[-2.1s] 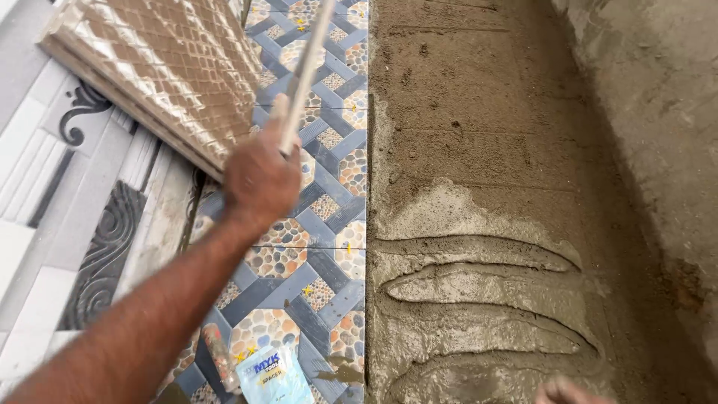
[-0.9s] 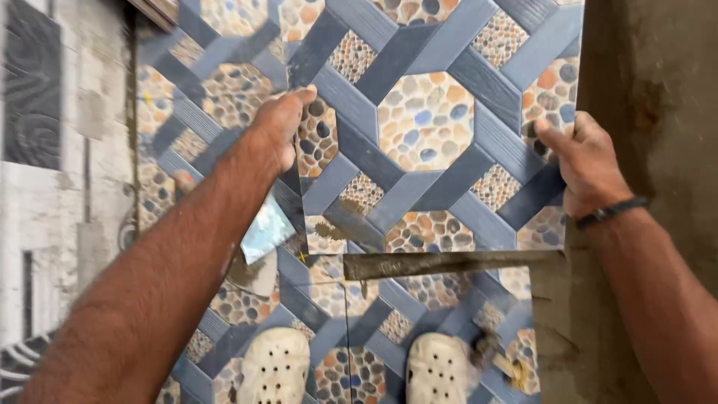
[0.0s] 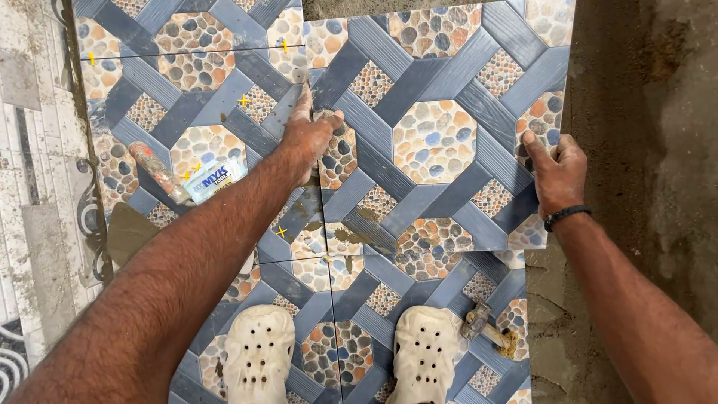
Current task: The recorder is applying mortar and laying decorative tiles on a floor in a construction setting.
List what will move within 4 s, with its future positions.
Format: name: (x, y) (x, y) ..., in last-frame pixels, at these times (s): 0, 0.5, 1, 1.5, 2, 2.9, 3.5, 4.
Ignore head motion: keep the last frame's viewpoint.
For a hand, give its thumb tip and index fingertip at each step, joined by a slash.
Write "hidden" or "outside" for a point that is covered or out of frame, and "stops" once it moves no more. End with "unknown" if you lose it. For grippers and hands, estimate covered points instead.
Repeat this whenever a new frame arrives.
left hand: (340, 119)/(304, 90) (339, 103)/(309, 94) (318, 80)/(306, 77) (328, 109)/(315, 112) (332, 140)/(322, 78) (328, 153)/(319, 96) (320, 160)/(312, 100) (301, 230)/(308, 215)
right hand: (528, 136)/(541, 154) (526, 141)/(531, 159) (529, 141)/(532, 158) (532, 141)/(534, 157) (533, 146)/(550, 169) (502, 163)/(536, 187) (504, 172)/(539, 178) (482, 183)/(504, 194)

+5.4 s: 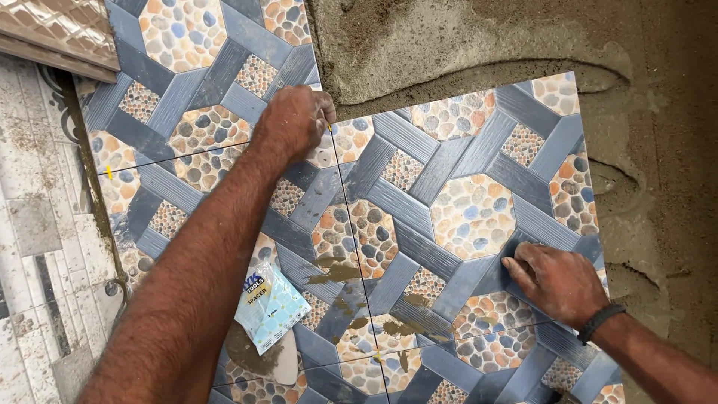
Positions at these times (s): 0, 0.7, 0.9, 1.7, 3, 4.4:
yellow cross tile spacer: (329, 123) (335, 128) (333, 124) (335, 139) (336, 139) hidden
left hand: (325, 121)/(332, 123) (320, 114)/(327, 97) (324, 123)/(316, 105) (311, 140)/(310, 123) (318, 139)/(311, 122) (367, 156)/(364, 166)
right hand: (509, 266)/(524, 274) (527, 307)/(540, 312) (547, 343)/(559, 343) (504, 289)/(515, 286) (501, 286)/(513, 281) outside/(557, 389)

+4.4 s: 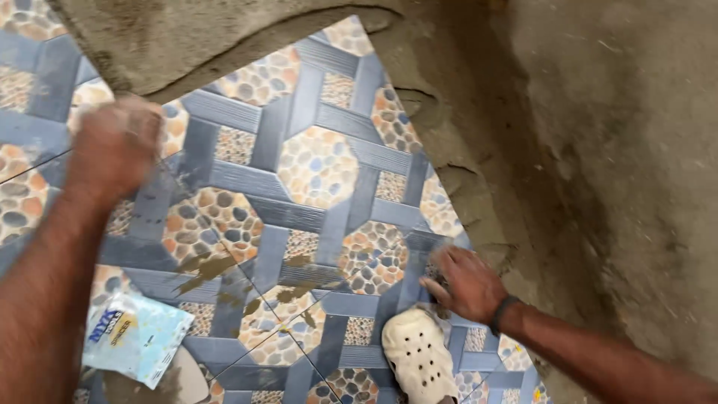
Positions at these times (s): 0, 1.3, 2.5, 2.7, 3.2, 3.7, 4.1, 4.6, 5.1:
small wooden-handled hammer: (435, 273) (435, 273) (301, 69) (247, 42) (64, 86) (67, 77) (71, 77) (132, 42) (191, 91)
yellow cross tile spacer: hidden (445, 210) (430, 191) stops
left hand: (160, 118)/(168, 131) (266, 219)/(255, 221) (205, 207)/(151, 144) (203, 207)/(147, 142) (203, 207)/(137, 133) (202, 208)/(138, 136) (202, 207)/(141, 134) (202, 206)/(141, 133) (213, 197)/(146, 120)
right hand: (423, 283)/(433, 255) (449, 216)/(459, 212) (293, 45)/(289, 35) (245, 34)/(240, 24) (40, 52)/(36, 53) (37, 54)/(40, 62) (39, 52)/(45, 58) (118, 28)/(114, 21) (177, 70)/(175, 66)

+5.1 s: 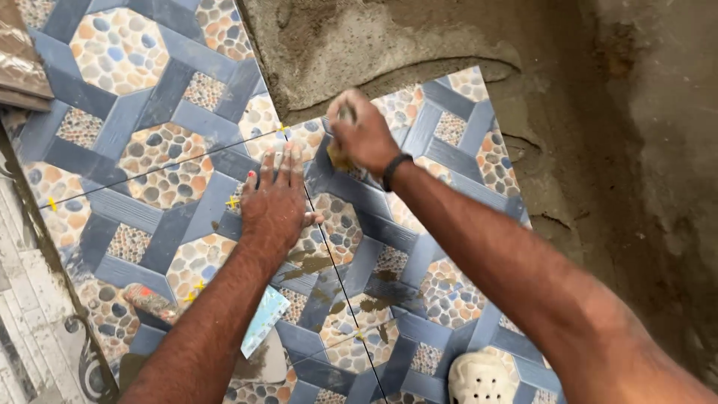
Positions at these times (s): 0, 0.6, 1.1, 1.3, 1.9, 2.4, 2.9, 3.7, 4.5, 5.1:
small wooden-handled hammer: (342, 135) (325, 137) (423, 151) (469, 156) (497, 194) (471, 235) (433, 174) (428, 75) (326, 65) (388, 63)
left hand: (323, 225)/(291, 150) (320, 224)/(287, 147) (318, 235)/(286, 153) (316, 241)/(285, 155) (315, 236)/(285, 152) (318, 236)/(285, 150) (320, 236)/(283, 149) (319, 229)/(281, 144) stops
right hand: (335, 116)/(336, 113) (317, 134)/(318, 129) (402, 149)/(403, 144) (467, 139)/(469, 131) (490, 180)/(493, 177) (460, 218)/(464, 217) (419, 167)/(422, 156) (427, 49)/(428, 42) (318, 54)/(316, 50) (380, 53)/(394, 30)

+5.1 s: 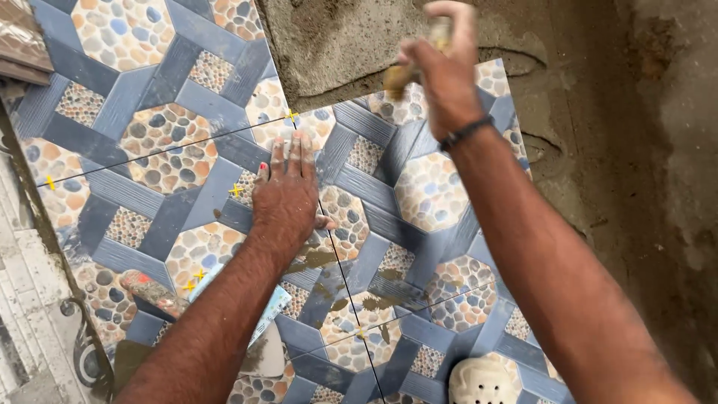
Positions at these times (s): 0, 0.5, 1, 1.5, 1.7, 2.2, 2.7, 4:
small wooden-handled hammer: (416, 59) (401, 76) (279, 63) (405, 51) (446, 90) (350, 129) (513, 99) (489, 147)
right hand: (407, 49)/(424, 24) (401, 64)/(397, 43) (272, 54)/(264, 31) (400, 41)/(404, 21) (447, 76)/(452, 57) (345, 113)/(345, 109) (511, 89)/(517, 83) (487, 127)/(491, 127)

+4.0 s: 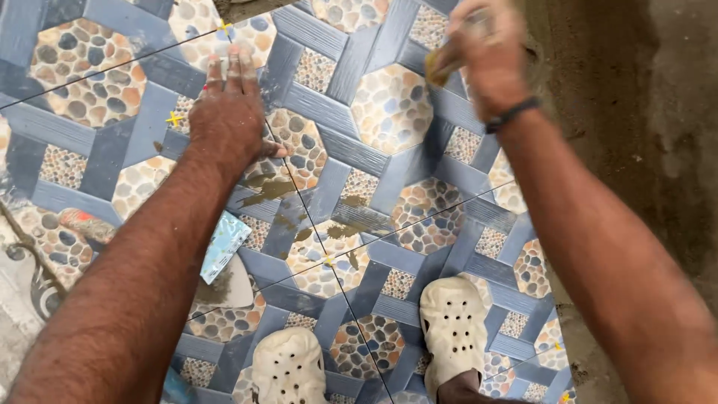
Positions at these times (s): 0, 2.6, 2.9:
small wooden-handled hammer: (458, 47) (361, 89) (362, 89)
left hand: (286, 160)/(243, 56) (181, 123)/(135, 73) (140, 115)/(79, 70)
right hand: (455, 20)/(460, 19) (349, 86)/(351, 83) (348, 83)/(351, 81)

